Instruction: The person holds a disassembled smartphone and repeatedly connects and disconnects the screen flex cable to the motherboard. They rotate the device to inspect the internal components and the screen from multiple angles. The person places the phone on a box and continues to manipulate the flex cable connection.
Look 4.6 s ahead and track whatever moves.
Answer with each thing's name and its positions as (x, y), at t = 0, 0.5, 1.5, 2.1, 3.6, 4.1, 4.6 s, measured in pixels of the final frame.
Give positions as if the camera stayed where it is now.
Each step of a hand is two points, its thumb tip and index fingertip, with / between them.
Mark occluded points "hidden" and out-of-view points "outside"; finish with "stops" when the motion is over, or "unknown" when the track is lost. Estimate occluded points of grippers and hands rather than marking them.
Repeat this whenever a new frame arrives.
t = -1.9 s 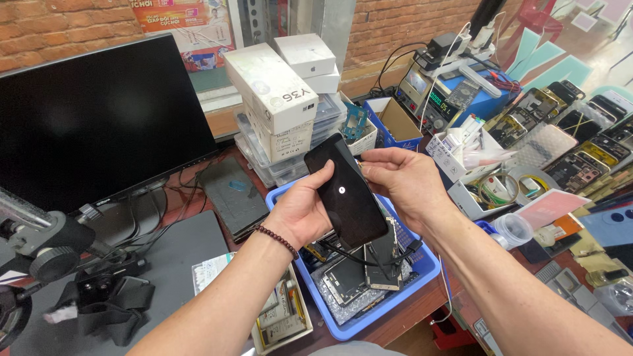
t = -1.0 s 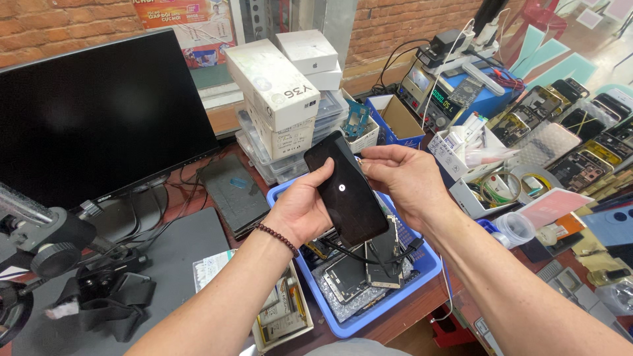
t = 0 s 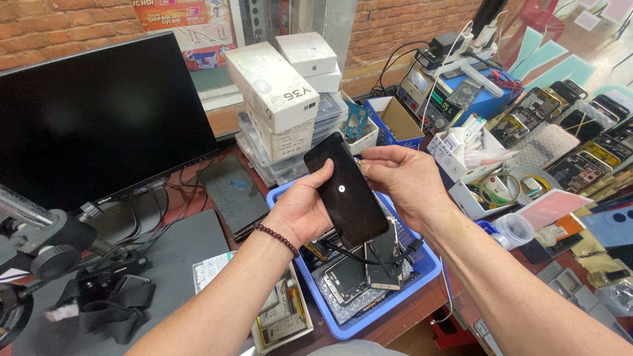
disassembled black smartphone: (345, 190) (347, 198) (349, 189) (348, 186) (356, 199) stops
right hand: (364, 166)/(362, 155) (367, 173)/(363, 162) (368, 164)/(365, 153) (367, 163)/(364, 151) (375, 174)/(372, 163) stops

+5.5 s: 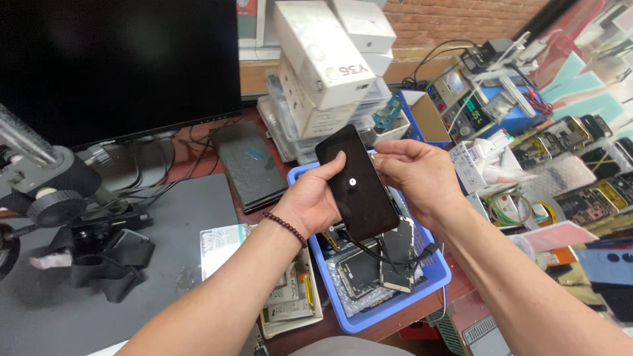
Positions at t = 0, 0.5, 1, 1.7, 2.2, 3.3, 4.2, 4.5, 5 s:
disassembled black smartphone: (356, 182) (341, 185) (367, 186) (398, 194) (398, 190) (400, 189) (400, 190) (398, 188) (379, 154)
black USB charging cable: (398, 263) (398, 263) (398, 263) (398, 263) (398, 263) (398, 263) (398, 263) (398, 263) (416, 231)
left hand: (340, 153)/(361, 158) (325, 156)/(343, 162) (355, 153)/(375, 160) (390, 159)/(405, 169) (391, 155)/(405, 165) (395, 153)/(411, 163) (394, 155)/(409, 165) (392, 153)/(407, 163) (368, 122)/(383, 132)
right hand: (379, 160)/(377, 149) (360, 161)/(360, 152) (393, 166)/(391, 153) (429, 177)/(426, 165) (429, 172)/(425, 160) (430, 171)/(427, 157) (430, 172)/(428, 159) (428, 171)/(427, 158) (438, 180)/(416, 177)

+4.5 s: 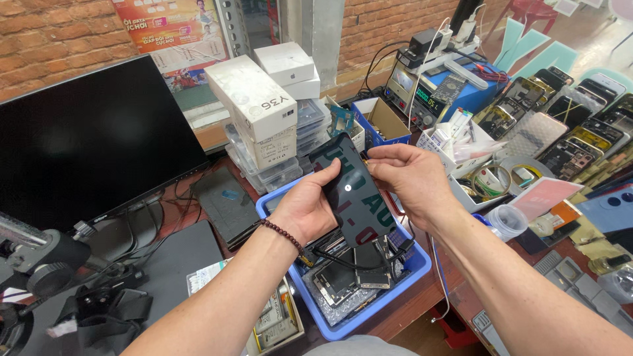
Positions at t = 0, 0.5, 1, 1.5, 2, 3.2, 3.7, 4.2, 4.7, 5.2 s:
disassembled black smartphone: (351, 190) (326, 163) (337, 157) (327, 145) (348, 173) (348, 185) (369, 180) (468, 204) (622, 319) outside
black USB charging cable: (364, 268) (378, 226) (393, 195) (383, 175) (394, 169) (393, 193) (426, 176) (550, 245) (474, 281) hidden
left hand: (335, 159)/(354, 164) (305, 138)/(324, 142) (326, 130)/(338, 141) (354, 149)/(357, 141) (348, 160)/(349, 161) (338, 169)/(370, 177) (339, 155)/(391, 169) (446, 171)/(497, 211) (601, 268)/outside outside
right hand: (371, 166)/(369, 154) (376, 171)/(362, 174) (368, 200)/(371, 171) (378, 186)/(376, 186) (389, 176)/(398, 182) (388, 165)/(377, 176) (419, 164)/(418, 161) (545, 246)/(541, 246) outside outside

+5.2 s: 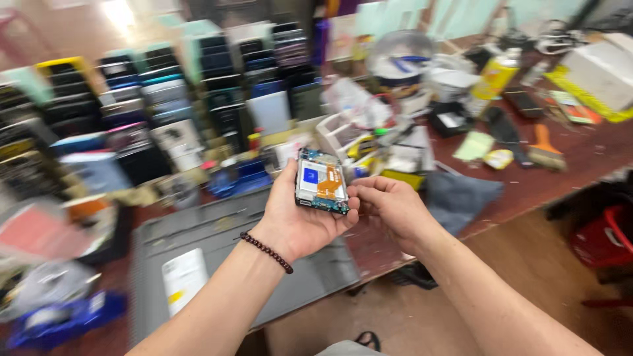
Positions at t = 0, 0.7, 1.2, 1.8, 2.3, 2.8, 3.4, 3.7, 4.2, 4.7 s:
disassembled black smartphone: (321, 182) (577, 149) (591, 89) (563, 74) (570, 68) (570, 55) (571, 49) (566, 49) (575, 44) (568, 52)
metal tweezers: hidden hidden hidden (533, 114) (536, 115) (525, 105) (611, 25) (603, 29) (607, 32) (602, 34)
pale green phone housing frame: hidden (582, 109) (582, 109) (567, 103) (596, 87) stops
left hand: (289, 159)/(342, 173) (557, 115)/(591, 149) (577, 65)/(608, 83) (547, 61)/(568, 69) (554, 55)/(577, 63) (559, 42)/(567, 46) (561, 39)/(574, 35) (556, 37)/(571, 35) (563, 28)/(575, 33) (555, 40)/(575, 39)
right hand: (360, 190)/(352, 188) (623, 168)/(607, 167) (611, 124)/(601, 130) (540, 127)/(541, 127) (549, 120)/(552, 121) (531, 110)/(529, 108) (630, 20)/(612, 28) (624, 23)/(606, 29) (624, 27)/(609, 34) (618, 31)/(606, 35)

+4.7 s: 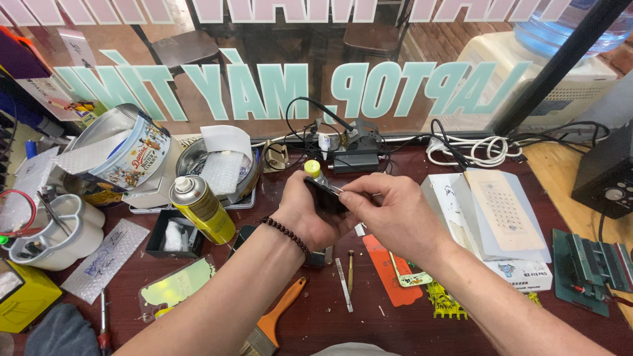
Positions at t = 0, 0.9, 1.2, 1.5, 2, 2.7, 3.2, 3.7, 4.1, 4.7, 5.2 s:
metal tweezers: (341, 191) (349, 194) (342, 194) (344, 193) (347, 191) (341, 193) (345, 190) (350, 189) (349, 191) (347, 189) (352, 184)
left hand: (308, 172)/(342, 179) (310, 172)/(346, 183) (310, 164)/(339, 173) (316, 168)/(345, 184) (316, 168)/(342, 183) (307, 165)/(333, 174) (313, 163)/(343, 178) (317, 167)/(346, 180) (317, 166)/(347, 176) (312, 168)/(345, 175) (320, 167)/(350, 173)
right hand: (345, 199)/(341, 197) (351, 200)/(343, 194) (347, 199)/(347, 201) (348, 201)/(339, 197) (354, 200)/(342, 191) (345, 199)/(340, 200) (350, 198)/(345, 196) (356, 197)/(345, 189) (355, 201)/(347, 194) (354, 198)/(352, 201) (358, 194)/(348, 187)

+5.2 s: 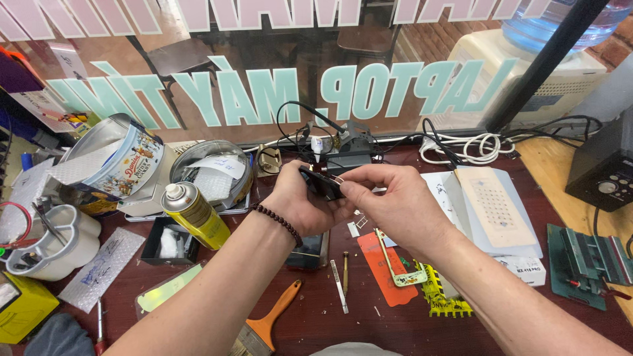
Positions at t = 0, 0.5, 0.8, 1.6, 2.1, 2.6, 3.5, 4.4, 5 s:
disassembled black smartphone: (321, 184) (322, 187) (323, 188) (323, 190) (325, 189) (327, 187) (329, 193) (330, 166) (345, 171)
metal tweezers: (340, 181) (339, 186) (336, 187) (338, 186) (338, 186) (340, 181) (343, 192) (385, 284) (362, 277)
left hand: (310, 166)/(339, 171) (308, 164)/(339, 174) (311, 164)/(344, 173) (307, 169)/(346, 180) (307, 166)/(340, 171) (317, 168)/(350, 169) (311, 160)/(341, 173) (330, 177)/(342, 158) (349, 186)/(357, 170)
right hand: (346, 190)/(336, 184) (341, 192)/(337, 192) (341, 195)/(338, 196) (343, 194)/(336, 191) (343, 193)/(343, 198) (347, 189)/(343, 191) (349, 200)/(349, 201) (377, 267)/(379, 268) (374, 173)/(355, 180)

